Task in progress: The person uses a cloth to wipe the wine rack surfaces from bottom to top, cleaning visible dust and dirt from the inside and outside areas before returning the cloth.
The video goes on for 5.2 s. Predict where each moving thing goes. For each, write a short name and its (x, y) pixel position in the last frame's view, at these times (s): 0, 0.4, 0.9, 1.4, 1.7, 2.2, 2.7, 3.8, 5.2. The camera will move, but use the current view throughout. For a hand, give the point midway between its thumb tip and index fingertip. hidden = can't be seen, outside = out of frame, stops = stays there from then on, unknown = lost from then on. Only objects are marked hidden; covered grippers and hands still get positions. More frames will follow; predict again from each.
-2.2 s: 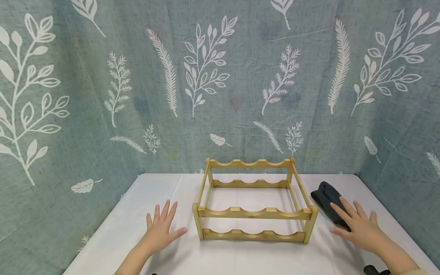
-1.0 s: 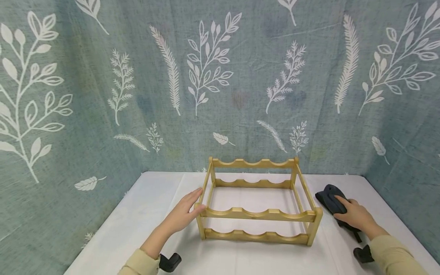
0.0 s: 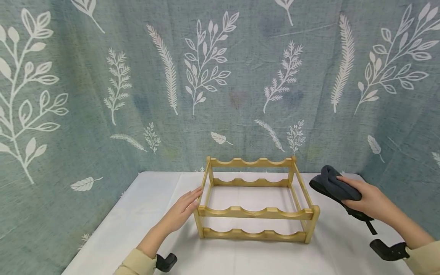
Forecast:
dark gray and green cleaning cloth: (337, 189) (320, 195) (272, 224) (229, 252) (213, 250) (216, 248) (244, 247) (300, 250) (252, 249)
right hand: (330, 189) (314, 195) (266, 225) (224, 251) (208, 249) (209, 248) (238, 247) (293, 253) (247, 250)

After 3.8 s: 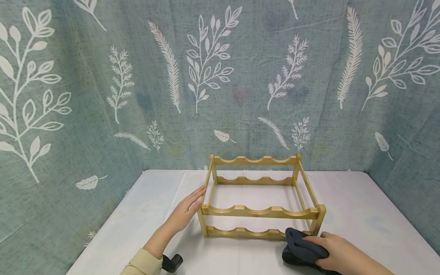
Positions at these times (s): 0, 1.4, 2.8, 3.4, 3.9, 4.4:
dark gray and green cleaning cloth: (305, 250) (256, 248) (321, 241) (327, 251) (334, 243) (335, 241)
right hand: (298, 252) (251, 249) (314, 241) (318, 247) (324, 236) (326, 234)

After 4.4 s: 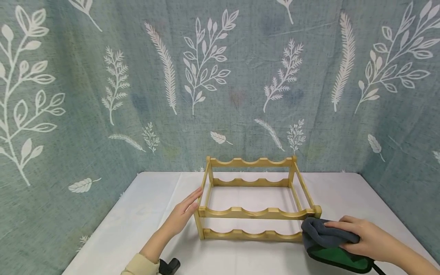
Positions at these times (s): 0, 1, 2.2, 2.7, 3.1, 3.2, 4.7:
dark gray and green cleaning cloth: (331, 241) (295, 246) (244, 229) (301, 233) (310, 238) (304, 238) (234, 239)
right hand: (322, 235) (285, 241) (237, 225) (294, 231) (302, 235) (297, 236) (227, 235)

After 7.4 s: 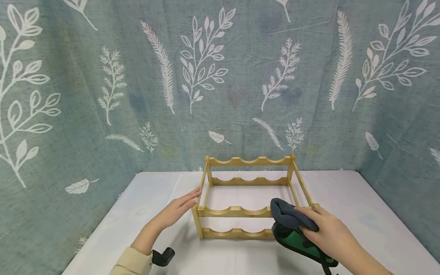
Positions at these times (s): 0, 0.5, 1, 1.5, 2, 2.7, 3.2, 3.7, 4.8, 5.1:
dark gray and green cleaning cloth: (296, 226) (334, 223) (348, 213) (300, 168) (239, 176) (220, 184) (233, 184) hidden (234, 186) (261, 187)
left hand: (192, 195) (199, 196) (224, 209) (205, 202) (198, 204) (198, 205) stops
right hand: (288, 219) (326, 212) (344, 199) (291, 160) (229, 171) (212, 181) (225, 181) unknown

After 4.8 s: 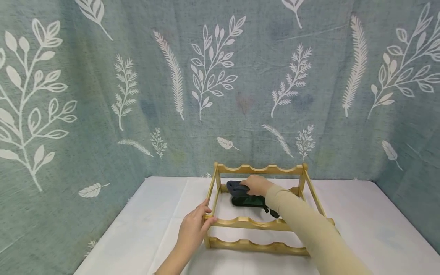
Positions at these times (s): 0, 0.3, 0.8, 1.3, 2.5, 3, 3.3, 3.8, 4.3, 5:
dark gray and green cleaning cloth: (243, 193) (271, 195) (286, 198) (241, 186) (282, 180) (282, 181) (246, 178) (235, 176) (292, 180) (307, 171)
right hand: (235, 190) (262, 192) (277, 191) (232, 183) (273, 174) (272, 175) (239, 174) (231, 173) (284, 174) (300, 167)

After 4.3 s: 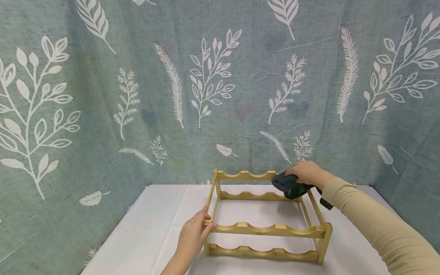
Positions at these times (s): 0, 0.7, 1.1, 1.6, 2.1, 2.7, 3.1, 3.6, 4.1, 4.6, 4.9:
dark gray and green cleaning cloth: (290, 185) (305, 175) (312, 187) (321, 208) (325, 214) (321, 230) (308, 242) (322, 200) (321, 197) (324, 203) (330, 216)
wooden wine rack: (264, 217) (264, 217) (263, 216) (262, 215) (263, 217) (260, 219) (259, 220) (257, 219) (257, 219) (256, 220) (258, 224)
left hand: (205, 221) (206, 221) (205, 221) (206, 220) (204, 219) (201, 200) (198, 189) (227, 209) (278, 251) (275, 256) (264, 261)
right hand: (282, 179) (297, 171) (304, 184) (315, 205) (319, 213) (312, 229) (303, 243) (315, 197) (312, 191) (316, 198) (321, 209)

